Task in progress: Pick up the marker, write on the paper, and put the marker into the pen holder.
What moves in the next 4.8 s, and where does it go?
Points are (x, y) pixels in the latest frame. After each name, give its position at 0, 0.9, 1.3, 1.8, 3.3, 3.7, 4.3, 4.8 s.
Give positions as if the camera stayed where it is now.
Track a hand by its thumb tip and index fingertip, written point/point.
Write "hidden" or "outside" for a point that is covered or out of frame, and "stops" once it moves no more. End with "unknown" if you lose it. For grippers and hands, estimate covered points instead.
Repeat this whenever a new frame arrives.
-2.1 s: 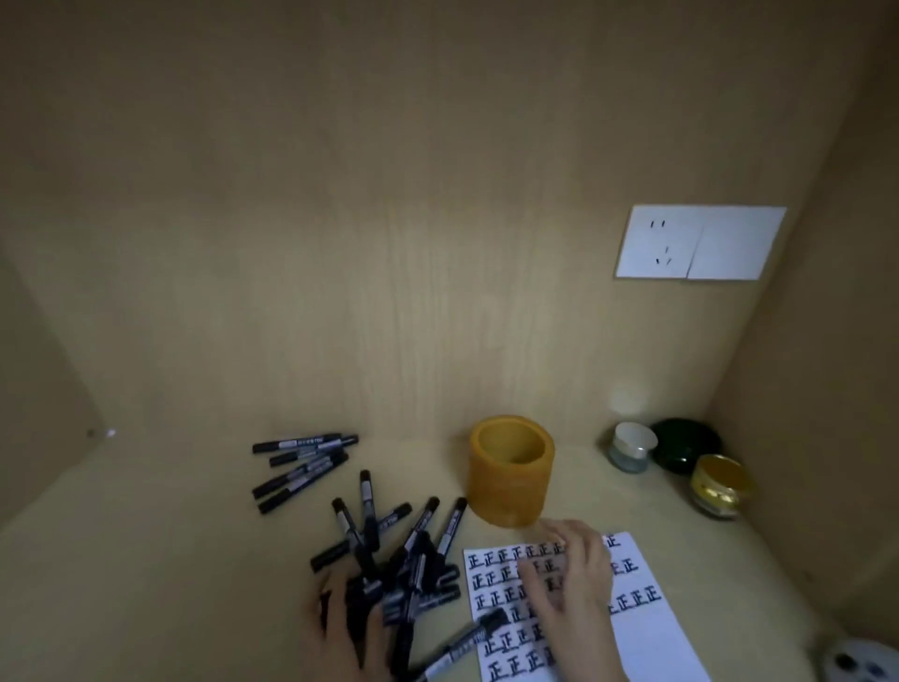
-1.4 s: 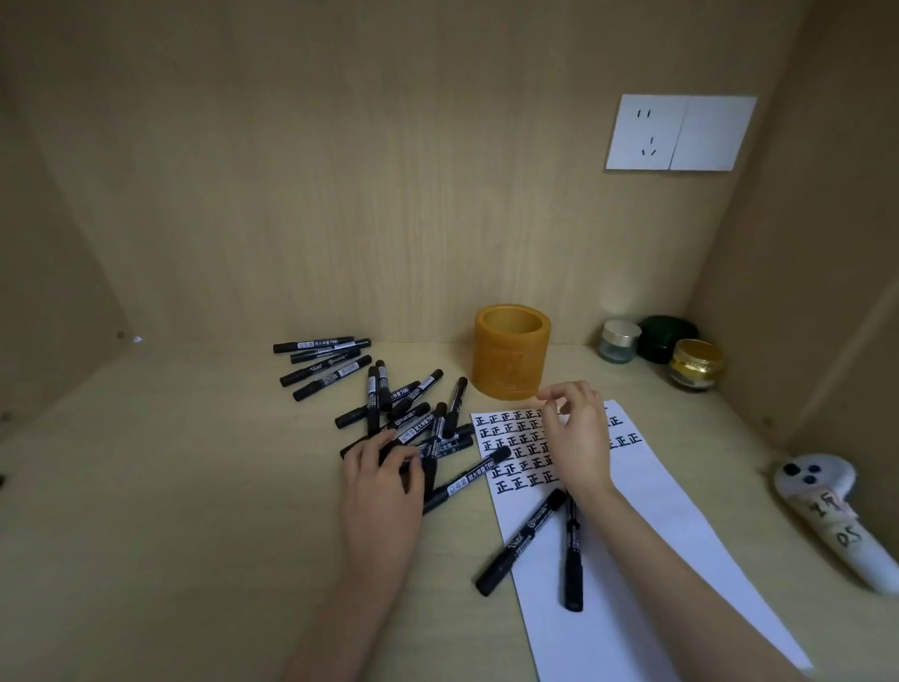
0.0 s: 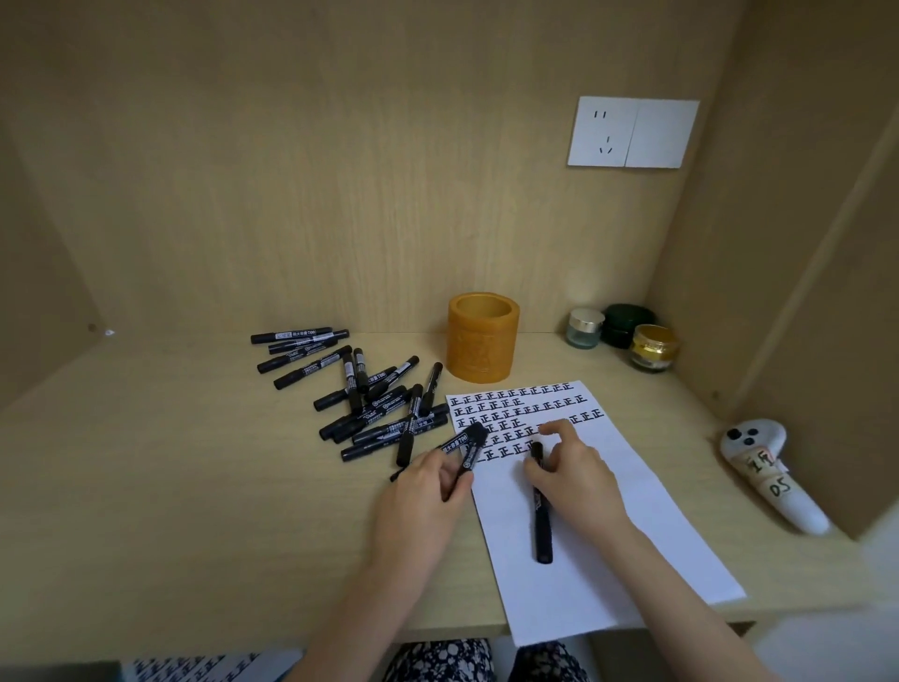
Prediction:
black marker: (541, 503) (498, 442) (519, 434) (585, 417) (526, 439) stops
black marker: (468, 458) (435, 448) stops
left hand: (472, 466)/(461, 465) (496, 468)/(483, 462) (503, 461)/(510, 459) (484, 479)/(499, 455) (478, 477)/(476, 452) stops
right hand: (526, 453)/(538, 428) (510, 411)/(516, 409) (492, 423)/(508, 452) (559, 397)/(583, 425) (497, 432)/(507, 454) (495, 440)/(505, 460) (499, 438)/(509, 457) (491, 442)/(501, 460)

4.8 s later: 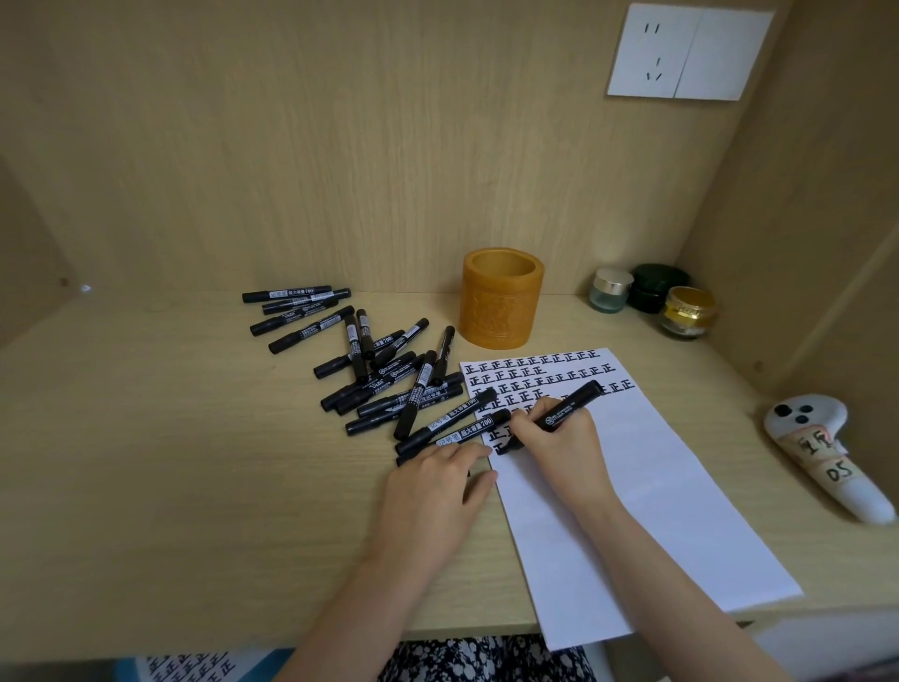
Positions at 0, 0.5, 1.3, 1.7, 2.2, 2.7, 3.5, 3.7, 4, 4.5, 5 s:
black marker: (551, 418) (551, 417) (579, 404) (567, 404) (520, 420) (515, 420) (528, 351) (550, 261) (525, 213) (493, 252) (493, 252)
black marker: (458, 436) (458, 436) (458, 436) (458, 436) (458, 436) (458, 436) (458, 436) (469, 425) (467, 419) (459, 388) (473, 373)
left hand: (500, 458)/(496, 429) (500, 457)/(496, 429) (474, 443)/(484, 407) (487, 451)/(467, 425) (494, 458)/(481, 436) (489, 456)/(478, 443) (478, 422)/(472, 394) (478, 435)/(473, 402) (472, 434)/(470, 407) (462, 415)/(461, 395) (468, 409)/(478, 399)
right hand: (513, 417)/(524, 438) (515, 418)/(526, 441) (526, 383)/(544, 400) (531, 376)/(553, 411) (495, 393)/(523, 428) (485, 400)/(507, 431) (513, 347)/(522, 336) (546, 251)/(555, 247) (525, 204)/(531, 200) (504, 255)/(514, 245) (466, 368)/(466, 381)

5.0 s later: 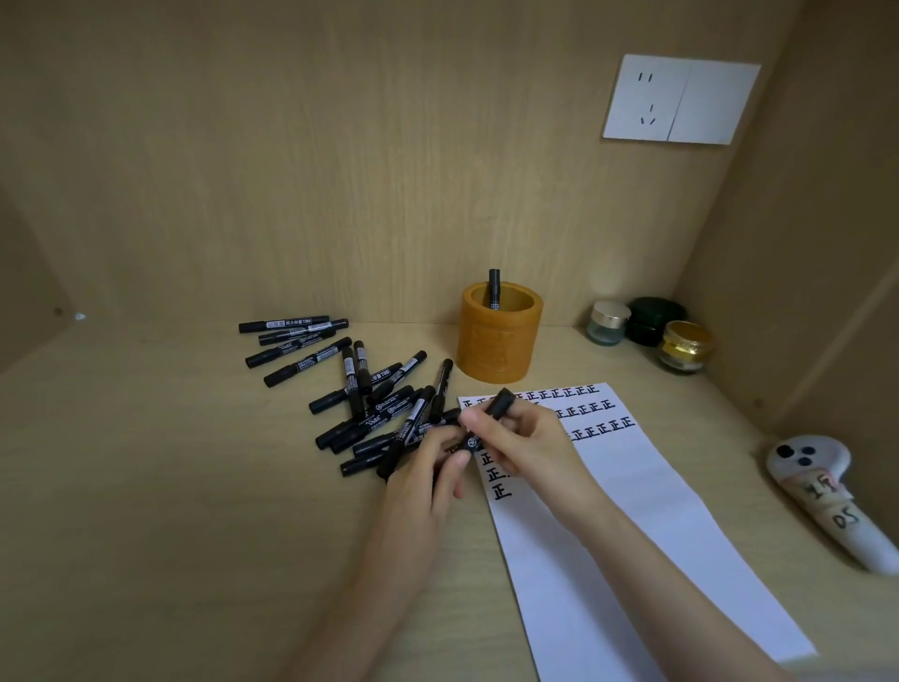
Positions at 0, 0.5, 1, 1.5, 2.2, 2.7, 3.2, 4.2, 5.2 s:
black marker: (475, 429) (491, 439) (497, 450) (585, 431) (573, 456) (572, 456) (573, 459) (569, 459) (579, 459)
left hand: (467, 453)/(478, 443) (473, 463)/(481, 463) (481, 473)/(494, 498) (492, 499)/(495, 497) (516, 539)/(511, 519) stops
right hand: (465, 410)/(465, 423) (468, 435)/(474, 439) (479, 441)/(482, 456) (571, 404)/(552, 419) (533, 441)/(547, 465) (533, 442)/(548, 466) (534, 449)/(548, 470) (531, 445)/(544, 469) (546, 456)/(558, 468)

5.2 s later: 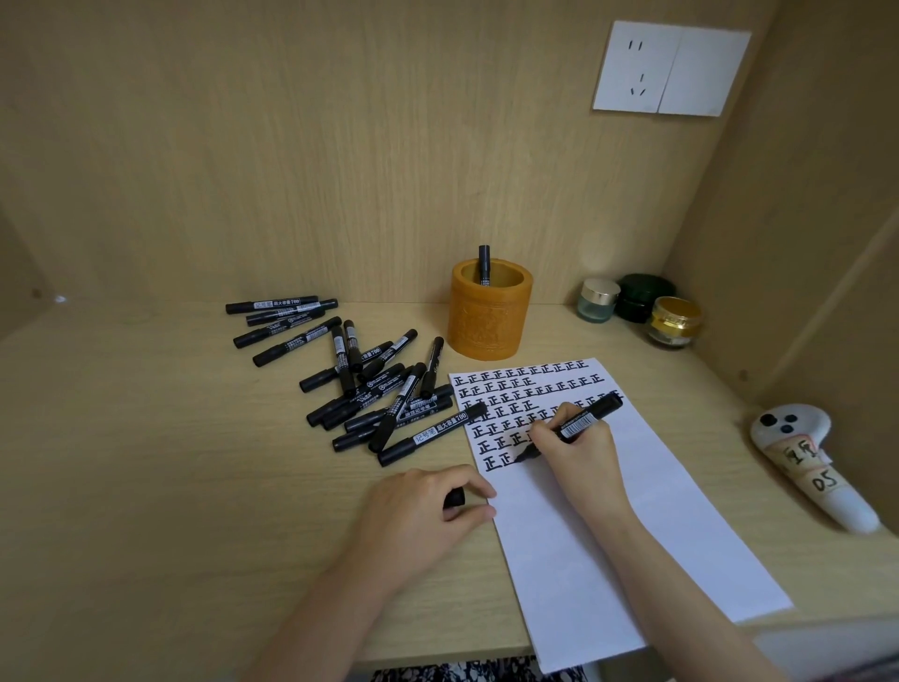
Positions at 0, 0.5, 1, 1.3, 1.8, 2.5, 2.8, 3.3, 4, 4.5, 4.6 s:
black marker: (569, 427) (582, 418) (533, 429) (512, 436) (506, 432) (511, 350) (536, 230) (512, 266) (471, 267) stops
black marker: (433, 433) (433, 433) (433, 433) (433, 433) (433, 433) (445, 424) (442, 427) (449, 413) (468, 412) (486, 413) (490, 418)
left hand: (507, 506)/(503, 491) (480, 478)/(496, 458) (483, 475)/(467, 453) (481, 472)/(470, 457) (477, 454)/(473, 444) (450, 425)/(456, 404) (436, 432)/(445, 398) (438, 431)/(444, 399) (463, 430)/(463, 401) (473, 439)/(483, 426) (478, 440)/(486, 430)
right hand: (536, 428)/(549, 439) (546, 388)/(552, 418) (511, 399)/(540, 431) (490, 411)/(515, 442) (503, 389)/(515, 412) (500, 349)/(508, 340) (533, 224)/(541, 219) (505, 265)/(523, 246) (468, 375)/(472, 386) (471, 400)/(475, 425) (475, 401)/(479, 426)

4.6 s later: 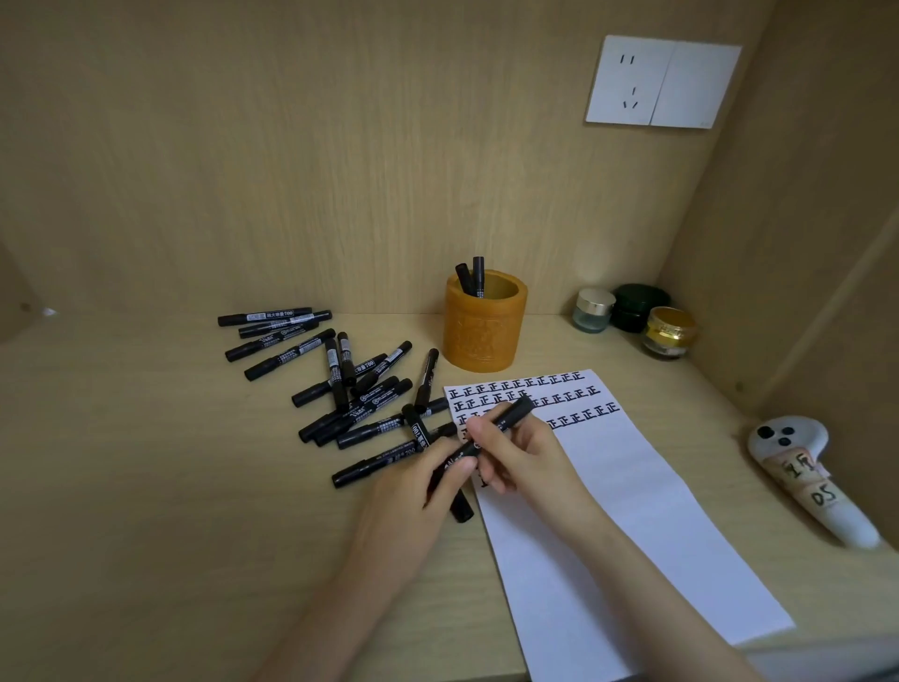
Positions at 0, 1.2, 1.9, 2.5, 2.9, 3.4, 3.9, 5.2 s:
black marker: (485, 435) (574, 436) (573, 437) (576, 440) (576, 438) (571, 440) (573, 442) (552, 436)
left hand: (472, 458)/(481, 446) (501, 517)/(510, 490) (499, 517)/(509, 490) (498, 517)/(508, 490) (497, 515)/(505, 491) (498, 516)/(506, 491) (499, 517)/(507, 493) (487, 488)/(474, 457)
right hand: (469, 417)/(473, 443) (534, 422)/(540, 445) (536, 425)/(542, 445) (539, 438)/(548, 457) (540, 433)/(548, 453) (532, 430)/(538, 451) (533, 436)/(539, 455) (519, 408)/(551, 445)

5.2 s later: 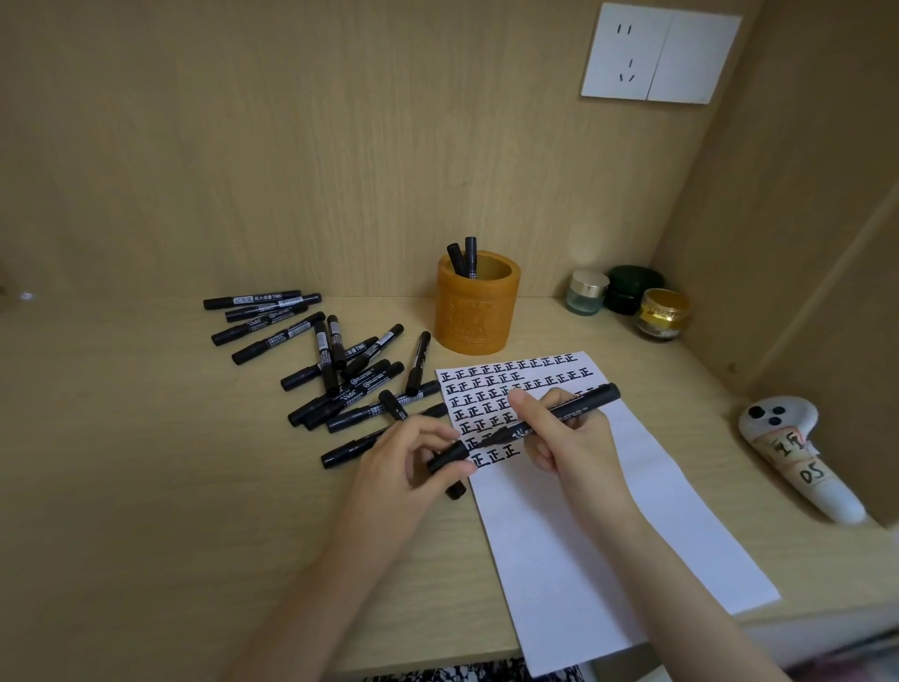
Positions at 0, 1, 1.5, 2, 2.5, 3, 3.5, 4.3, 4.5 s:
black marker: (545, 416) (499, 427) (473, 429) (530, 234) (488, 252) (465, 263) stops
black marker: (423, 444) (423, 444) (423, 444) (423, 444) (429, 430) (435, 425) (464, 407) (477, 410) (475, 412)
left hand: (479, 469)/(466, 439) (477, 456)/(466, 444) (454, 436)/(455, 426) (434, 463)/(467, 448) (445, 472)/(477, 454) (462, 465)/(469, 460) (453, 464)/(462, 445) (452, 444)/(462, 433) (455, 442)/(461, 439)
right hand: (512, 389)/(544, 425) (483, 389)/(501, 421) (476, 437)/(476, 414) (514, 242)/(524, 233) (484, 262)/(499, 262) (449, 370)/(452, 405) (450, 392)/(463, 408) (456, 405)/(454, 420) (451, 407)/(452, 427)

